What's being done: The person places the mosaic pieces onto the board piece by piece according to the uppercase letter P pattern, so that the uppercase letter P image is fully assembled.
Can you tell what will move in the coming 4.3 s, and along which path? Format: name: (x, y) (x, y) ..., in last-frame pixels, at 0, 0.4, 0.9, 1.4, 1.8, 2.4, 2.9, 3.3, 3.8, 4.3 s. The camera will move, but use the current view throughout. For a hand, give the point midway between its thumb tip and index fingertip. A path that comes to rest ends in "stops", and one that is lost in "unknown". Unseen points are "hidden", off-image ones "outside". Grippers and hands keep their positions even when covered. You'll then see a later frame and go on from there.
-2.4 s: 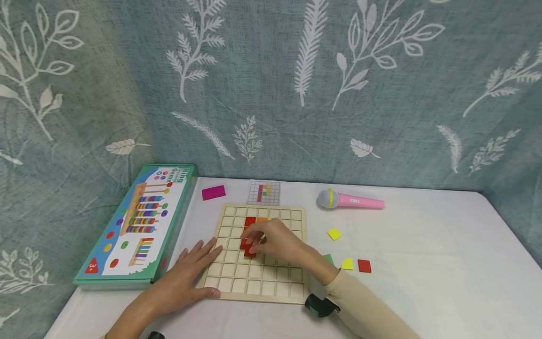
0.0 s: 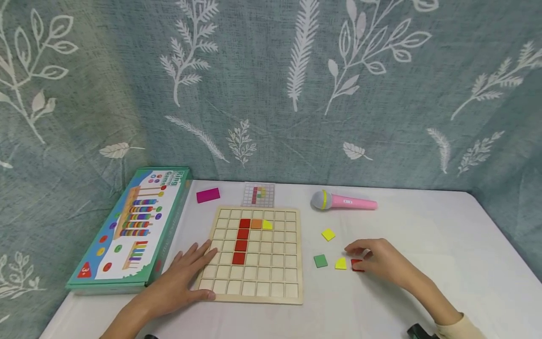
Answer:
red square tile: (357, 265) (356, 265) (356, 267) (325, 255) (294, 257) (260, 265) (238, 271) stops
right hand: (335, 255) (337, 259) (336, 257) (307, 246) (277, 247) (240, 254) (220, 262) (217, 264) (220, 265) (268, 254)

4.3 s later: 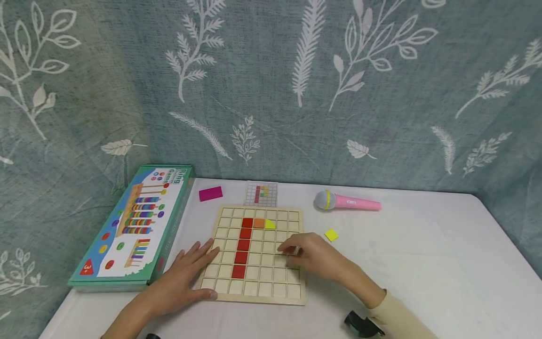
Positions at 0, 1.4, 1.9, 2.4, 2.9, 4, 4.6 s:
green square tile: hidden (310, 254) (285, 249) (263, 247) (256, 247) stops
right hand: (272, 254) (290, 244) (264, 238) (245, 237) (240, 238) (288, 236) (327, 256)

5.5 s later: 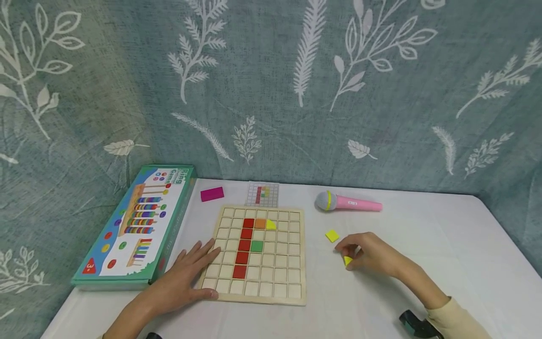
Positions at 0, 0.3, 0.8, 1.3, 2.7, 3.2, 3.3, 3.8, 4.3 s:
yellow quarter-circle tile: (348, 261) (344, 265) (319, 257) (281, 245) (269, 246) stops
right hand: (328, 256) (325, 256) (303, 250) (269, 237) (264, 235) (306, 230) (312, 229) (317, 231) (303, 227)

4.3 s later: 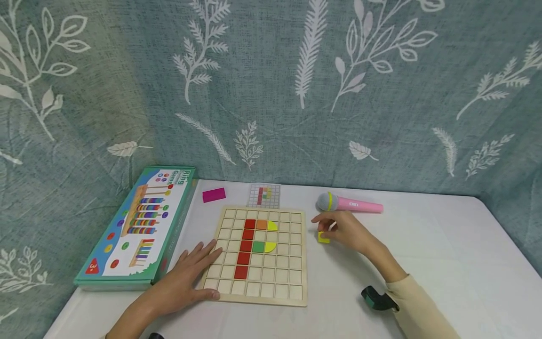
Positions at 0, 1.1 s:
yellow square tile: (324, 237) (272, 235)
right hand: (305, 228) (257, 227)

